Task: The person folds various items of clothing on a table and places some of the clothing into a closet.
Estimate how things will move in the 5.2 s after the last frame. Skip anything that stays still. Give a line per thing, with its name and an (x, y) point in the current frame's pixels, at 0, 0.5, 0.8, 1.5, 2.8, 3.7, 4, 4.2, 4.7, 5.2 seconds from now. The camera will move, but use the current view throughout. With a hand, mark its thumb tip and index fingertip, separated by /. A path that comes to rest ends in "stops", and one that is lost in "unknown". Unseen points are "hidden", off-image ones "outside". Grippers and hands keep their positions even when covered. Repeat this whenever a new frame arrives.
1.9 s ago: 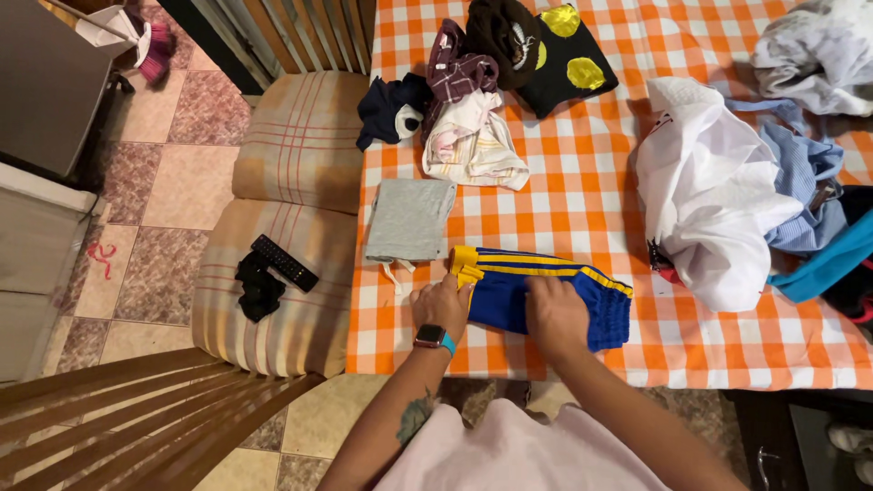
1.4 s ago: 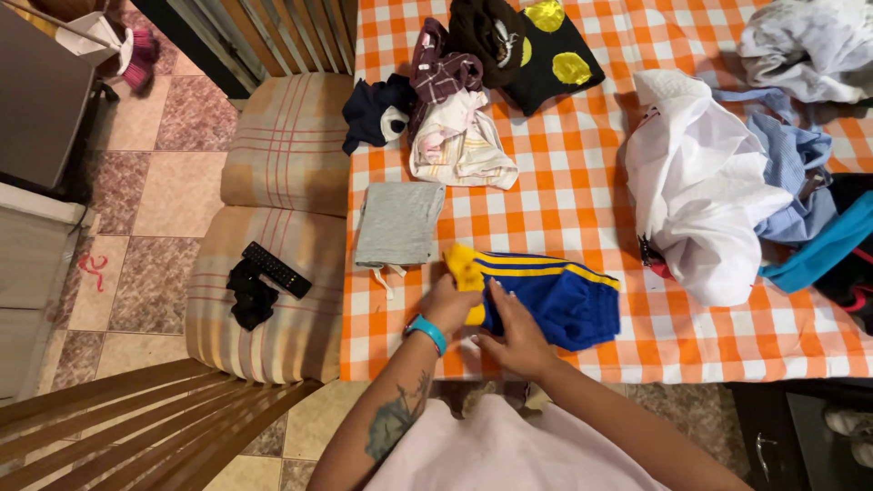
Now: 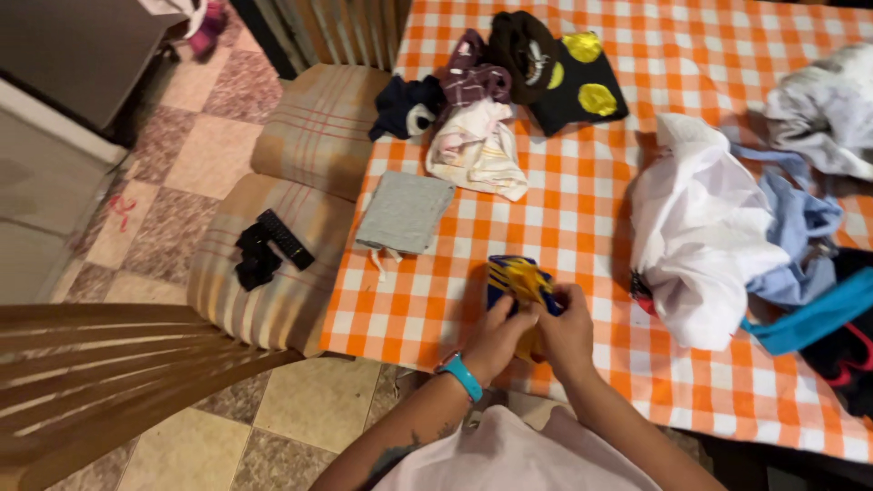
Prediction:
blue pants with yellow stripes: (522, 293) (393, 209) (409, 206) (417, 212) (419, 186) (408, 167) (393, 170) stops
folded gray garment: (405, 213) (397, 222) (392, 228) (381, 241) hidden hidden hidden hidden hidden (423, 212)
maroon plaid shirt: (471, 75) (471, 75) (471, 75) (471, 75) (471, 75) (623, 26) (598, 209) (555, 278) (517, 276) (490, 297)
left hand: (561, 311)/(530, 289) (344, 204)/(362, 201) (373, 206)/(389, 232) (388, 176)/(355, 190) (391, 164)/(366, 162) (397, 156)/(368, 124) (523, 226)/(497, 109) (538, 241)/(535, 227) (450, 192)/(439, 189) (417, 296)/(391, 278)
right hand: (533, 305)/(554, 291) (436, 247)/(445, 249) (403, 211)/(431, 198) (412, 180)/(442, 199) (436, 170)/(462, 157) (677, 9)/outside (663, 159)/(664, 152) (577, 210)/(628, 139) (598, 318)/(592, 290) (562, 343)/(578, 283)

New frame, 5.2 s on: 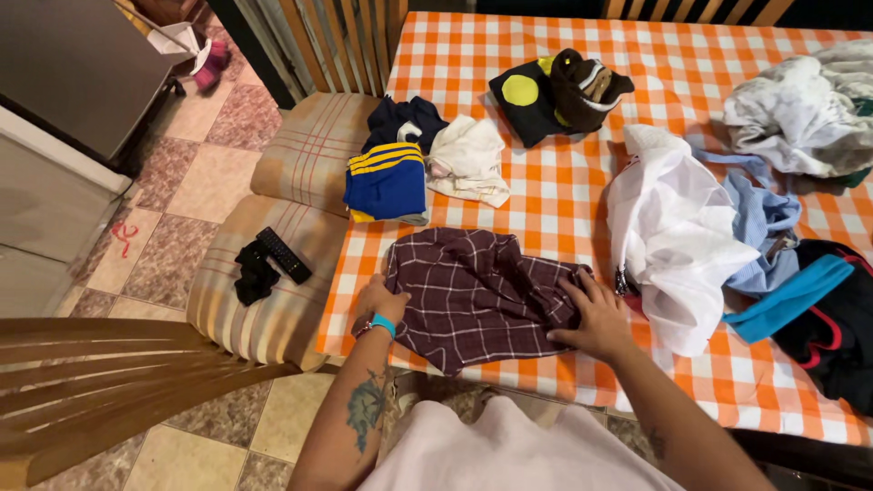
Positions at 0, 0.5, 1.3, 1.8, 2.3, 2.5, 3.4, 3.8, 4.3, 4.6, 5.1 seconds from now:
maroon plaid shirt: (480, 297) (524, 296) (546, 278) (528, 268) (534, 290) (534, 287) (537, 280) (539, 280) (535, 279) (533, 286) (532, 285)
large white garment: (674, 235) (695, 221) (725, 220) stops
left hand: (410, 298)/(386, 283) (421, 291)/(414, 256) (475, 201)/(475, 208) (422, 320)/(455, 302) (427, 319)/(440, 314) (432, 322)/(437, 313) (505, 323)/(496, 319) (428, 231)/(440, 226) (450, 299)/(438, 296) (453, 317)/(429, 310) (519, 341)/(525, 333)
right hand: (551, 339)/(563, 282) (636, 286)/(652, 263) (645, 221)/(655, 210) (594, 342)/(586, 313) (611, 388)/(612, 376) (638, 388)/(642, 378) (613, 315)/(618, 319) (617, 316)/(619, 315) (625, 330)/(629, 347) (621, 329)/(632, 347) (535, 332)/(525, 310)

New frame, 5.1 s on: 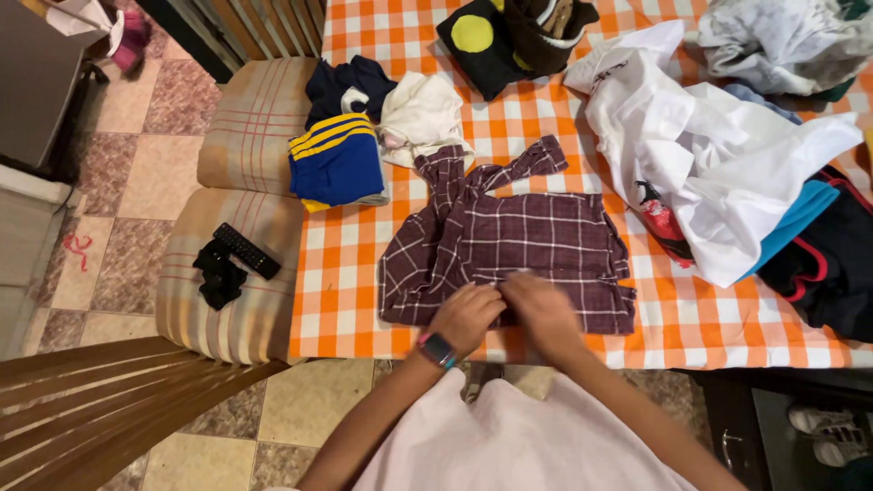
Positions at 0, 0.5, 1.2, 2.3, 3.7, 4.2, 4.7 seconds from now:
left hand: (501, 314)/(506, 305) (473, 325)/(458, 275) (438, 288)/(423, 254) (444, 323)/(445, 302) (481, 303)/(494, 288) (475, 305)/(468, 259) (464, 266)/(470, 267)
right hand: (516, 304)/(503, 283) (542, 312)/(565, 264) (482, 225)/(498, 212) (590, 304)/(608, 281) (529, 281)/(525, 274) (518, 297)/(533, 255) (498, 307)/(484, 292)

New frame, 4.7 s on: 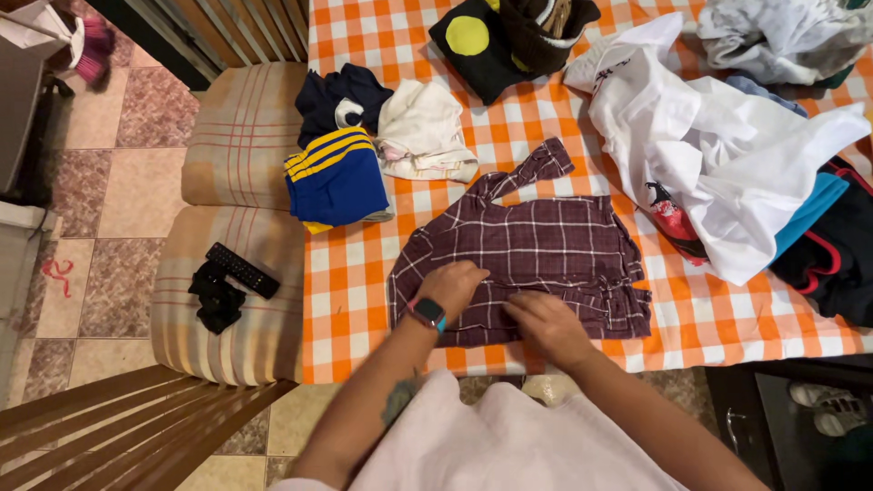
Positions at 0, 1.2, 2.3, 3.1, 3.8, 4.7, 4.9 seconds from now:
maroon plaid shirt: (518, 266) (523, 269) (526, 267) (523, 302) stops
left hand: (480, 279)/(485, 279) (490, 280)/(500, 271) (470, 229)/(438, 210) (435, 300)/(446, 291) (464, 300)/(459, 294) (474, 297)/(471, 282) (475, 278)/(465, 272)
right hand: (519, 321)/(504, 306) (516, 330)/(522, 276) (597, 222)/(584, 191) (618, 304)/(603, 289) (501, 238)/(507, 222) (625, 270)/(621, 260) (606, 272)/(615, 266)

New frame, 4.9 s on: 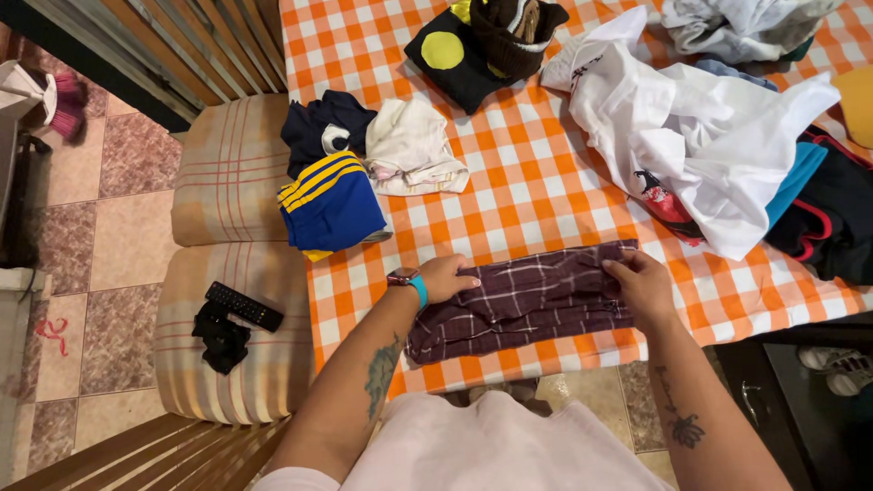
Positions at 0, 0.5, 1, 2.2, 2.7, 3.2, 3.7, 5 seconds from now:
maroon plaid shirt: (522, 300) (519, 299) (522, 302) (517, 306) (513, 304) (513, 303) (515, 305) (475, 315)
left hand: (476, 285)/(464, 280) (492, 282)/(486, 285) (511, 318)/(510, 286) (412, 301)/(419, 268) (389, 289)/(403, 291) (465, 327)/(460, 288) (503, 325)/(496, 286) (527, 272)/(534, 269)
right hand: (602, 262)/(610, 255) (612, 281)/(626, 260) (590, 289)/(598, 279) (525, 301)/(516, 274) (508, 318)/(508, 274) (516, 314)/(539, 261) (598, 270)/(641, 253) (520, 308)/(540, 286)

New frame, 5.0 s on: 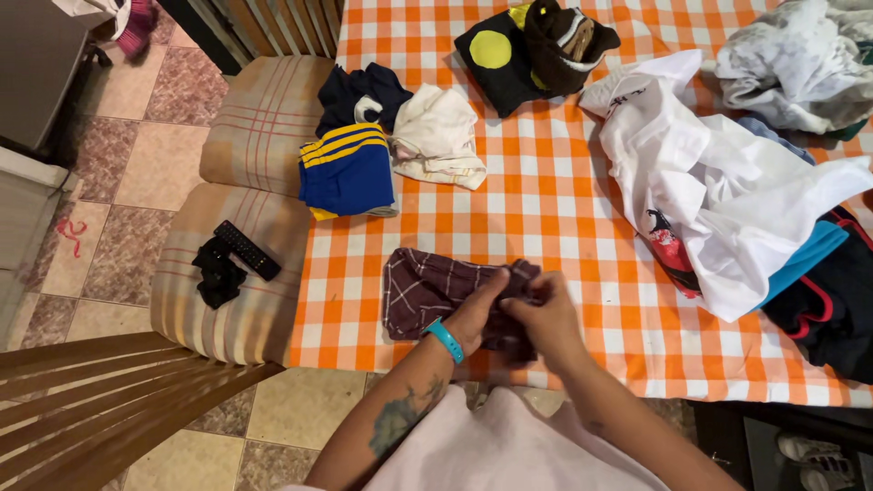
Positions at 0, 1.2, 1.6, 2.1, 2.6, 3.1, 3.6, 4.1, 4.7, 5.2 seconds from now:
maroon plaid shirt: (461, 299) (443, 291) (442, 295) (438, 286) (611, 406) outside hidden hidden hidden hidden
left hand: (519, 267)/(529, 270) (447, 302)/(435, 259) (431, 296)/(426, 254) (384, 262)/(457, 309) (588, 362)/(632, 370) outside unknown
right hand: (505, 303)/(531, 288) (445, 308)/(466, 266) (472, 289)/(490, 283) (464, 354)/(457, 304) (548, 429)/(598, 378) outside unknown

